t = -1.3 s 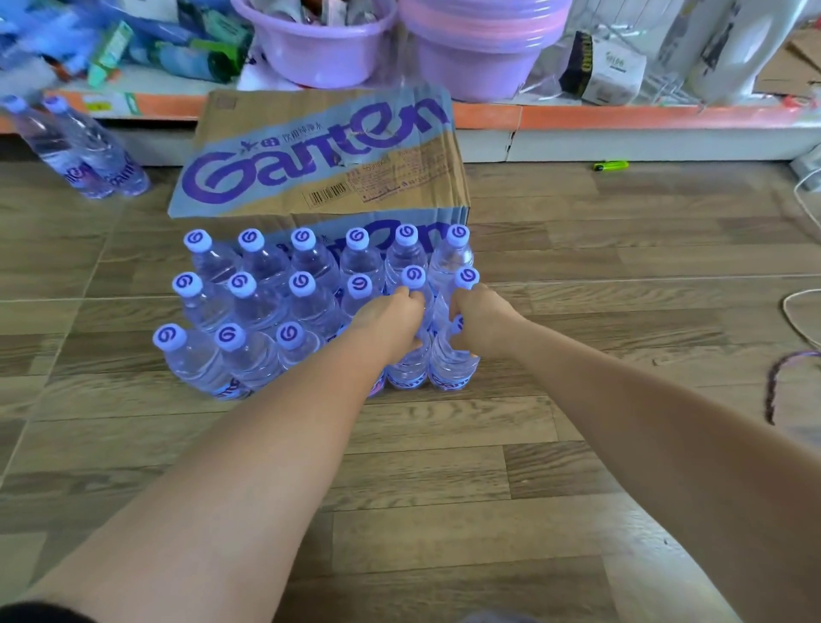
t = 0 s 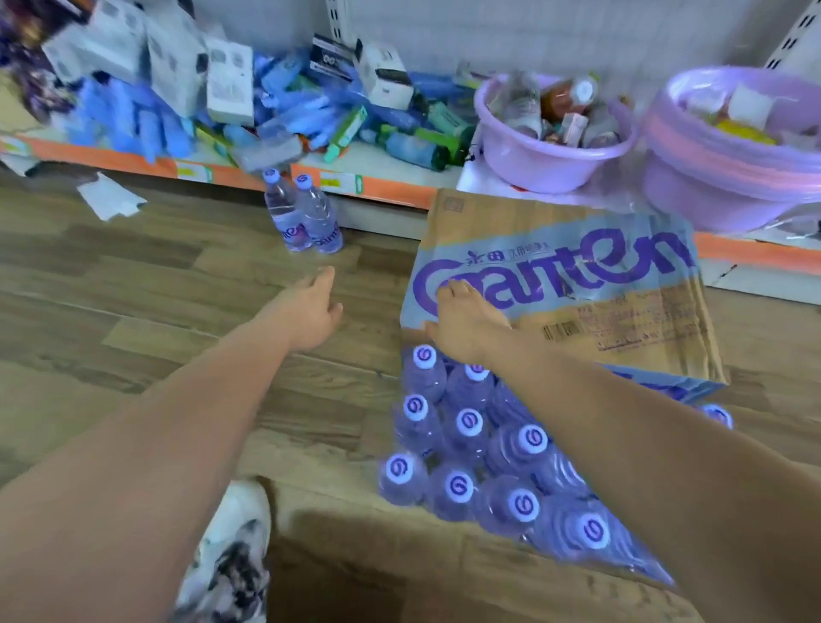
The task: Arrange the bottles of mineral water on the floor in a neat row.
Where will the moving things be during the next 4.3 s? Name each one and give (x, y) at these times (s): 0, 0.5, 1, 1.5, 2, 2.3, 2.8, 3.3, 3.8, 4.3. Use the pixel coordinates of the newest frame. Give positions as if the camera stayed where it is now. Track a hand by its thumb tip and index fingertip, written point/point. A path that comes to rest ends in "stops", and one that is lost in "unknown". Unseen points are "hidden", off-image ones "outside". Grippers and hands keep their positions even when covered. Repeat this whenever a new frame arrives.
clear water bottle with purple and pink label: (286, 213) (286, 213) (287, 214) (265, 285) (248, 464) (300, 496) (332, 535) (386, 549) stops
clear water bottle with purple label: (318, 217) (318, 217) (316, 220) (320, 302) (310, 440) (351, 508) (397, 544) (439, 563) stops
left hand: (337, 300)/(327, 261) (273, 203)/(262, 169) (280, 190)/(277, 175) (234, 266)/(244, 248) (234, 431)/(225, 400) (291, 489)/(290, 456) (331, 536)/(327, 495) (396, 552)/(389, 512) stops
right hand: (423, 318)/(442, 289) (314, 223)/(330, 205) (307, 200)/(310, 182) (304, 275)/(309, 262) (283, 411)/(291, 391) (333, 493)/(346, 479) (379, 552)/(392, 524) (436, 570)/(447, 549) (427, 564)/(438, 544) (424, 563)/(443, 523)

